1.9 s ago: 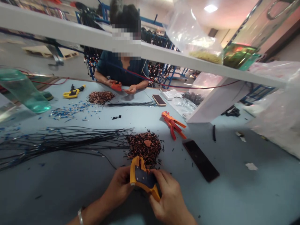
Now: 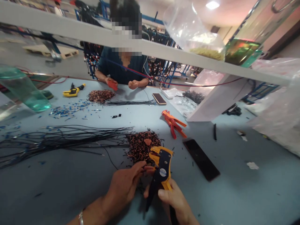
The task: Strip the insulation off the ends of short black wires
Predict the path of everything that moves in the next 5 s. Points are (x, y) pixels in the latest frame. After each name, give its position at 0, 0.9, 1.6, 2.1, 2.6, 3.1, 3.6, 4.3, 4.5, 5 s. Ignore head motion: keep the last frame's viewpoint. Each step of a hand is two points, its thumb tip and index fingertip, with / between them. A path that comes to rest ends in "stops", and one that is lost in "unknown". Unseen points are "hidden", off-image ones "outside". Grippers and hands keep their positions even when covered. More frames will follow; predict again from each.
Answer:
yellow and black wire stripper: (162, 174) (170, 170) (158, 182) (151, 185) (150, 182) (163, 182) (160, 186) (160, 187) (160, 187) (161, 183)
short black wire: (112, 161) (108, 163) (105, 162) (105, 161) (111, 159) stops
left hand: (139, 173)/(146, 164) (140, 172)/(143, 170) (134, 165)/(136, 167) (134, 169)/(138, 168) (137, 172)/(145, 168) (135, 168)/(140, 168) (137, 169)/(142, 172) stops
right hand: (160, 194)/(148, 176) (168, 184)/(157, 173) (157, 203)/(151, 187) (151, 201)/(148, 178) (153, 195)/(153, 171) (161, 198)/(155, 183) (164, 208)/(156, 194) (160, 202)/(157, 193) (157, 202)/(157, 196) (159, 198)/(159, 201)

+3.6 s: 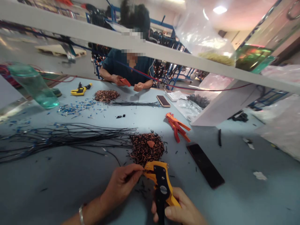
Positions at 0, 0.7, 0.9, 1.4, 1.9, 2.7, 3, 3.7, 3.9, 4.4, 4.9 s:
yellow and black wire stripper: (163, 189) (163, 190) (163, 191) (165, 187) (180, 174) (175, 180) (149, 202) (151, 208) stops
short black wire: (116, 159) (116, 159) (116, 159) (116, 159) (116, 159) (111, 159) (111, 159) (119, 164) (119, 165) (115, 162) (111, 159)
left hand: (141, 171)/(145, 174) (141, 171)/(145, 173) (142, 171)/(146, 174) (141, 170)/(145, 172) (140, 173)/(145, 173) (135, 165)/(139, 165) (136, 166)/(140, 165) (146, 186)/(151, 181) (146, 188)/(151, 182) (142, 176)/(145, 174) (137, 165)/(138, 164)
right hand: (167, 213)/(158, 198) (162, 206)/(159, 197) (159, 206)/(159, 200) (161, 202)/(161, 205) (182, 180)/(177, 180) (169, 195)/(166, 180) (153, 206)/(153, 188) (163, 182)/(156, 180) (161, 182)/(157, 182) (178, 170)/(174, 169) (171, 177)/(165, 171)

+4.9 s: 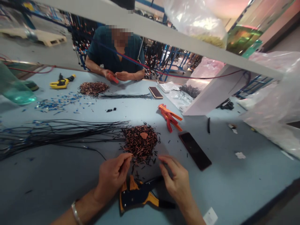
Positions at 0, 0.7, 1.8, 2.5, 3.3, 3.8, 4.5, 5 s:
yellow and black wire stripper: (144, 196) (150, 190) (149, 176) (139, 178) (142, 176) (149, 170) (159, 166) (166, 162)
short black wire: (102, 154) (99, 154) (106, 157) (110, 155) (111, 156) (108, 154) (110, 157) (109, 154)
left hand: (130, 158)/(131, 157) (125, 155)/(128, 155) (135, 165)/(138, 166) (138, 174)/(140, 171) (140, 174)/(145, 174) (137, 163)/(138, 167) (136, 167)/(142, 156) (137, 164)/(138, 166)
right hand: (163, 165)/(158, 161) (158, 204)/(154, 180) (151, 196)/(148, 167) (153, 193)/(147, 164) (154, 187)/(147, 170) (155, 184)/(149, 170) (159, 191)/(147, 172) (167, 182)/(156, 166)

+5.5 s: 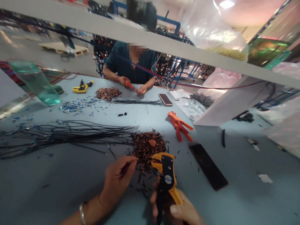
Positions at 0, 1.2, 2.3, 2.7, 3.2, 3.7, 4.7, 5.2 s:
yellow and black wire stripper: (168, 181) (165, 187) (165, 188) (164, 189) (164, 188) (171, 183) (183, 175) (171, 180)
short black wire: (113, 154) (113, 161) (115, 160) (115, 160) (115, 159) (115, 159) (114, 160) (112, 158)
left hand: (134, 160)/(137, 161) (136, 172)/(141, 173) (139, 170)/(146, 169) (140, 170)/(145, 171) (140, 169)/(144, 170) (141, 167)/(144, 168) (140, 164)/(143, 165) (137, 163)/(138, 168)
right hand: (174, 213)/(157, 188) (170, 220)/(157, 190) (172, 224)/(155, 194) (170, 218)/(156, 196) (165, 211)/(158, 201) unknown

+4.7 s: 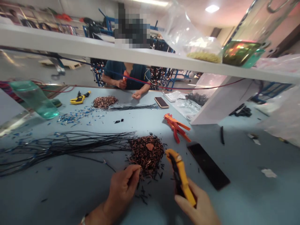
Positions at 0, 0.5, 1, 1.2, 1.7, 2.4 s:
yellow and black wire stripper: (181, 178) (167, 184) (156, 188) (147, 192) (148, 190) (176, 181)
short black wire: (111, 167) (109, 166) (114, 168) (115, 168) (118, 169) (110, 166)
left hand: (137, 170)/(140, 171) (134, 169)/(135, 174) (140, 177)/(142, 183) (141, 180)/(144, 179) (146, 189)/(149, 192) (134, 168)/(137, 167)
right hand: (178, 194)/(175, 180) (175, 214)/(156, 188) (156, 210)/(153, 180) (154, 210)/(151, 178) (156, 208)/(150, 180) (171, 195)/(169, 177)

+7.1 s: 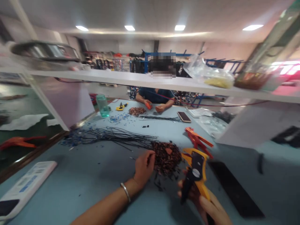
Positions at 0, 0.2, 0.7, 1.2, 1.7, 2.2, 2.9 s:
yellow and black wire stripper: (196, 174) (188, 168) (181, 178) (177, 179) (177, 181) (184, 178) (179, 183)
short black wire: (133, 157) (133, 157) (137, 156) (137, 155) (139, 155) (137, 154) (143, 155)
left hand: (153, 155)/(156, 156) (152, 154)/(155, 153) (157, 157)/(159, 158) (158, 160)/(160, 160) (160, 164)/(162, 164) (158, 161)/(160, 162) (159, 163)/(163, 163)
right hand: (200, 193)/(188, 179) (189, 187)/(179, 171) (183, 202)/(173, 191) (181, 201)/(171, 192) (181, 204)/(171, 193) (187, 197)/(176, 189) (185, 207)/(171, 194)

